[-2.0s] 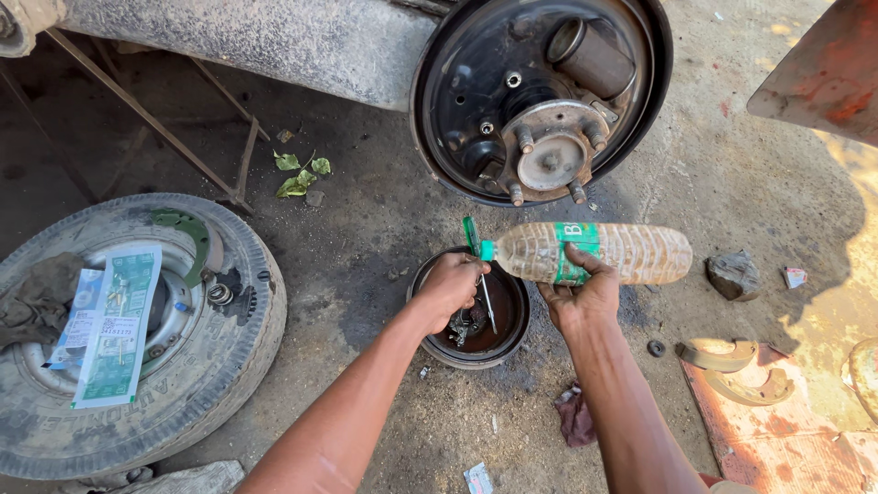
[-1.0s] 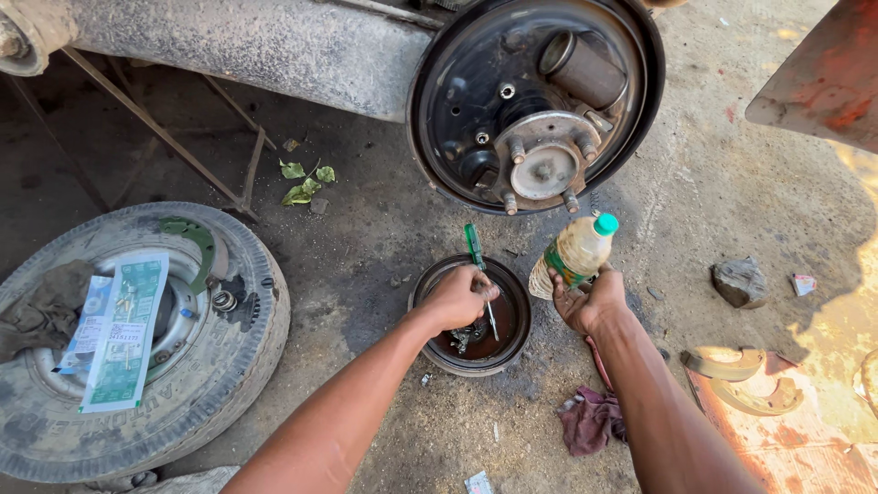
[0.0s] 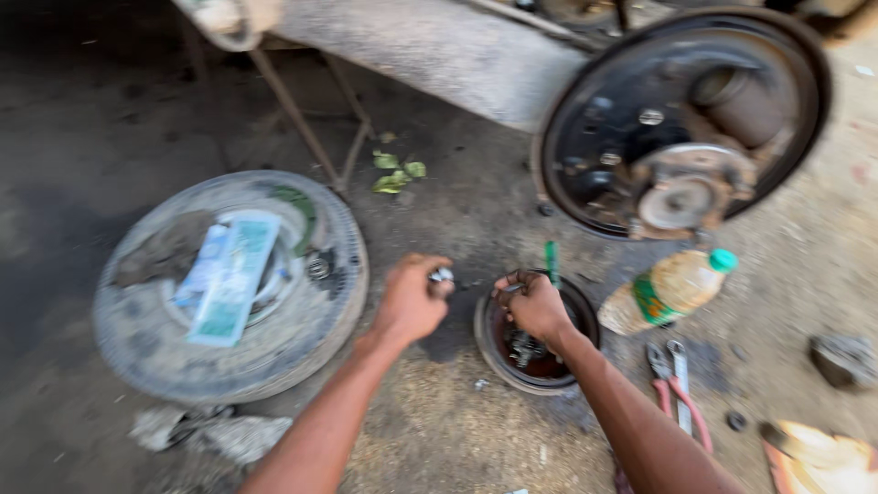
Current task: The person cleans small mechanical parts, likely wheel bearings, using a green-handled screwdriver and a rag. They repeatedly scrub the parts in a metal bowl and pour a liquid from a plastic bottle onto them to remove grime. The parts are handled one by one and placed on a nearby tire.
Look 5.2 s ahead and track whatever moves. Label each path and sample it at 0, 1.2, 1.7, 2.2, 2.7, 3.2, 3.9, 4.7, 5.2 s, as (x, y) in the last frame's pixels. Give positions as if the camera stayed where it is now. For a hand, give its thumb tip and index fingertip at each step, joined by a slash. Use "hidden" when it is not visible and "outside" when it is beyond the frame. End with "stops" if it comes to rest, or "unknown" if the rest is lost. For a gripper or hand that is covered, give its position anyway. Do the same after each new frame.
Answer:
green-handled screwdriver: (553, 269) (553, 269) (553, 269) (553, 269) (553, 269) (578, 286) stops
small round metal part: (440, 276) (312, 286) stops
greasy metal brake lever linkage: (525, 349) (525, 349) (521, 324) (493, 319) (483, 320) (489, 323) (496, 315) (501, 317) (501, 308)
small dark scrubbing scrap: hidden hidden hidden hidden hidden hidden (509, 322) (506, 340) hidden
left hand: (440, 283)/(445, 261) (482, 318)/(479, 312) (522, 291)/(522, 298) (496, 293)/(524, 296) (475, 283)/(509, 294) (502, 311)/(514, 312) (481, 277)/(512, 291) (495, 294)/(508, 295) (497, 281)/(511, 282)
right hand: (500, 294)/(498, 289) (513, 346)/(536, 336) (531, 334)/(531, 323) (564, 329)/(570, 309) (555, 333)/(541, 311) (542, 333)/(556, 331) (517, 339)/(508, 324) (520, 335)/(516, 329) (509, 337)/(512, 328)

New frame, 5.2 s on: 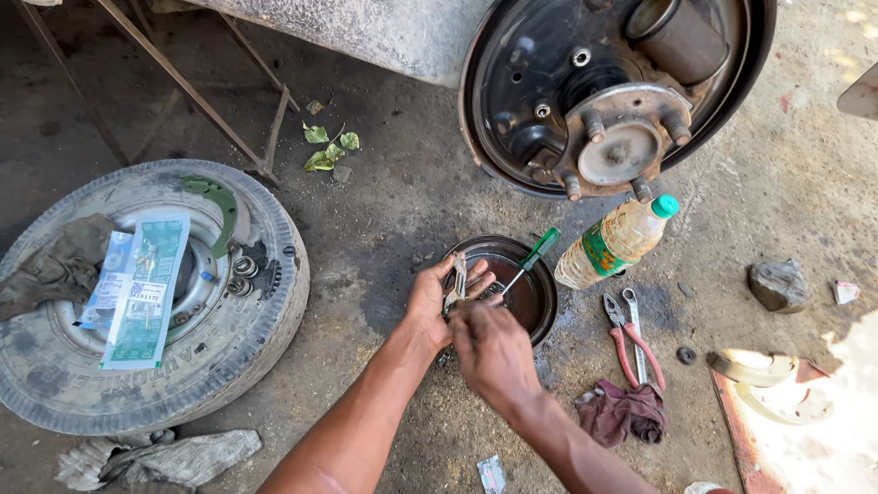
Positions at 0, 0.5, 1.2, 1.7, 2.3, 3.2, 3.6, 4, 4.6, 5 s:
greasy metal brake lever linkage: (457, 285) (455, 290) (463, 293) (469, 302) (466, 306) (465, 307) (467, 309) (470, 318) (460, 308) (463, 299)
left hand: (447, 259)/(462, 258) (444, 260)/(467, 258) (459, 256)/(483, 258) (472, 264)/(488, 273) (464, 273)/(483, 282) (460, 274)/(476, 283) (466, 272)/(480, 279) (482, 284)/(493, 290) (463, 272)/(476, 282) (459, 266)/(475, 274)
right hand: (460, 322)/(464, 312) (460, 310)/(460, 300) (478, 309)/(472, 300) (487, 301)/(482, 291) (484, 292)/(485, 279) (481, 296)/(480, 275) (488, 291)/(486, 271) (502, 281)/(500, 263) (481, 295)/(481, 266) (482, 294)/(477, 281)

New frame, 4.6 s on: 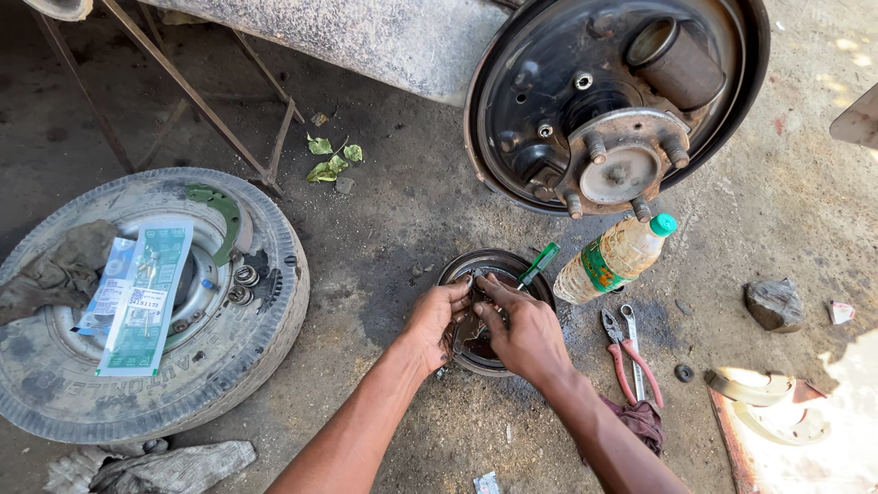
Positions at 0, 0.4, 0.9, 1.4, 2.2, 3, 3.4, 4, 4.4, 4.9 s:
greasy metal brake lever linkage: (460, 318) (462, 309) (463, 312) (463, 287) (451, 285) (453, 314) (452, 310) (457, 319) (463, 312) (462, 307)
left hand: (464, 283)/(476, 293) (460, 277)/(475, 284) (458, 274)/(476, 278) (450, 270)/(466, 266) (442, 257)/(465, 254) (449, 281)/(462, 285) (454, 278)/(468, 277) (453, 288)/(467, 294) (462, 285)/(476, 292) (454, 280)/(468, 290)
right hand: (481, 305)/(481, 277) (482, 304)/(477, 292) (475, 307)/(469, 290) (459, 309)/(455, 290) (464, 322)/(458, 305) (472, 297)/(465, 273) (468, 299)/(462, 281) (473, 300)/(472, 277) (478, 288)/(472, 269) (474, 282)/(473, 265)

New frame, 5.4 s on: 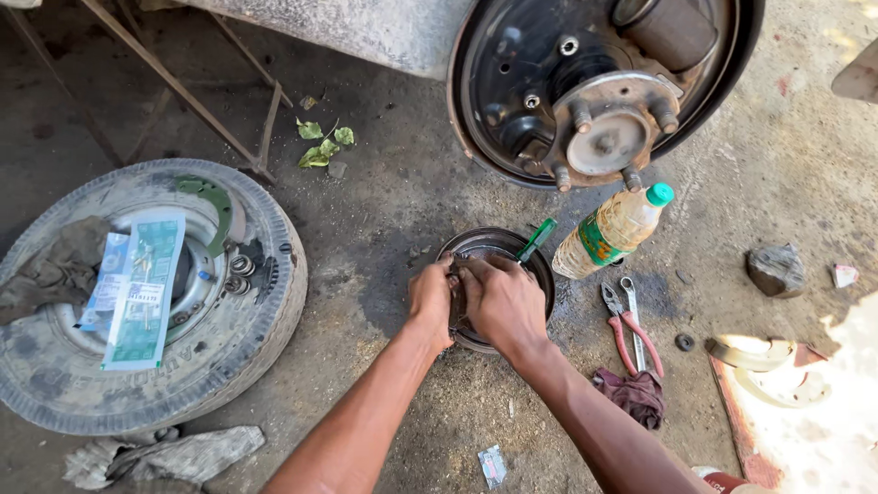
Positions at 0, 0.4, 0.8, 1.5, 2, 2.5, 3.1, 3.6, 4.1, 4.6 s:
greasy metal brake lever linkage: (456, 292) (452, 276) (455, 290) (453, 277) (459, 287) (461, 308) (442, 302) (449, 301) (456, 308) (459, 311)
small dark scrubbing scrap: hidden hidden hidden (486, 286) (480, 288) (515, 280) (481, 289) (459, 285) (468, 285) (479, 285)
left hand: (446, 258)/(461, 262) (441, 259)/(452, 258) (433, 261)/(444, 262) (442, 254)/(461, 260) (447, 263)/(458, 276) (464, 272)/(476, 281) (449, 263)/(458, 270) (453, 267)/(473, 270) (455, 266)/(475, 269) (461, 266)/(478, 272)
right hand: (466, 280)/(465, 265) (458, 282)/(459, 279) (467, 272)/(469, 268) (472, 279)/(481, 288) (471, 279)/(478, 285) (525, 275)/(511, 268) (489, 271)/(482, 272) (459, 286)/(464, 285) (465, 284)/(466, 278) (473, 289)/(473, 284)

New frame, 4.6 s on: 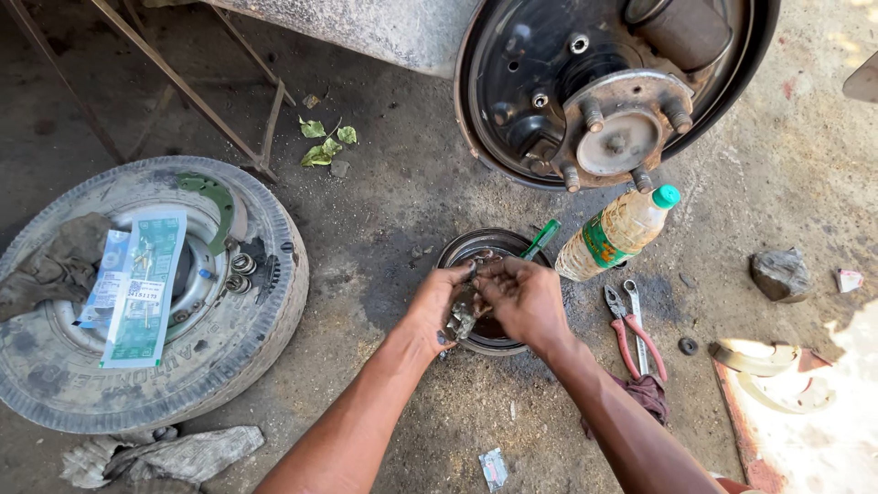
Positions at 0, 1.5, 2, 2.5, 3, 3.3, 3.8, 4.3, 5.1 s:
plastic bottle with green cap and label: (615, 233) (615, 233) (615, 233) (615, 233) (615, 233) (615, 233) (615, 233) (615, 233) (631, 224)
greasy metal brake lever linkage: (462, 310) (471, 315) (473, 321) (466, 322) (468, 326) (471, 322) (464, 318) (476, 297) (476, 303)
small dark scrubbing scrap: (483, 284) (480, 277) (481, 277) (481, 276) (501, 278) (512, 278) (529, 280) (619, 281) (623, 253)
left hand: (465, 265)/(482, 271) (463, 269)/(475, 279) (469, 266)/(485, 278) (458, 260)/(471, 271) (463, 267)/(483, 271) (470, 268)/(483, 279) (486, 275)/(491, 282) (475, 259)/(481, 265) (492, 275)/(493, 276)
right hand: (477, 288)/(477, 283) (490, 271)/(493, 275) (485, 280)/(495, 287) (481, 279)/(486, 282) (492, 269)/(501, 282) (489, 276)/(495, 282) (527, 274)/(524, 262) (638, 262)/(627, 263) (627, 247)/(617, 244)

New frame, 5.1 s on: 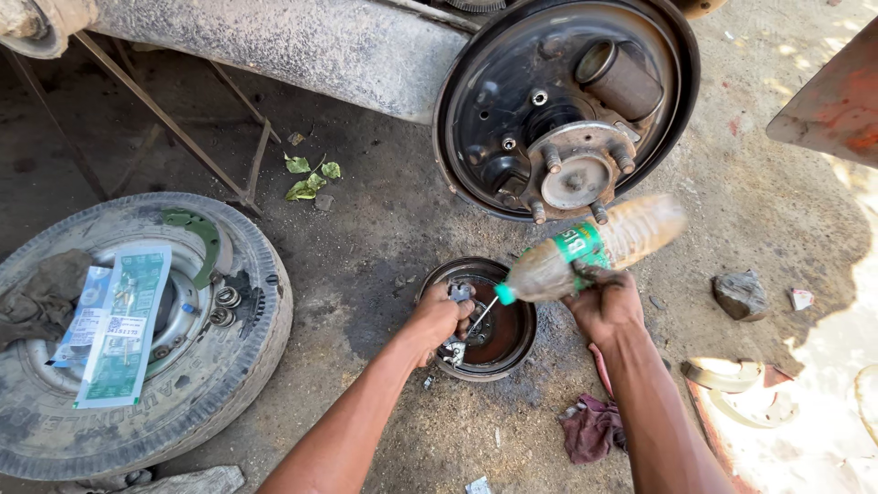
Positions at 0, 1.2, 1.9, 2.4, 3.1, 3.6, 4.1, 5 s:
plastic bottle with green cap and label: (593, 250) (594, 231) (589, 235) (582, 249) (577, 262) (580, 256) (582, 255) (605, 248)
greasy metal brake lever linkage: (457, 327) (473, 315) (469, 323) (459, 325) (461, 326) (447, 325) (451, 322) (458, 325)
small dark scrubbing scrap: (593, 276) (558, 274) (560, 279) (561, 289) (562, 299) (566, 295) (569, 295) (583, 287)
left hand: (472, 300)/(473, 300) (461, 281)/(478, 286) (463, 287)/(475, 292) (450, 284)/(473, 297) (447, 288)/(464, 301) (455, 277)/(465, 286) (447, 287)/(462, 302) (470, 307)/(481, 306)
right hand: (596, 271)/(587, 268) (578, 223)/(578, 223) (582, 227)/(579, 227) (578, 241)/(570, 240) (584, 252)/(575, 251) (590, 241)/(578, 240) (585, 242)/(581, 246) (600, 241)/(597, 242)

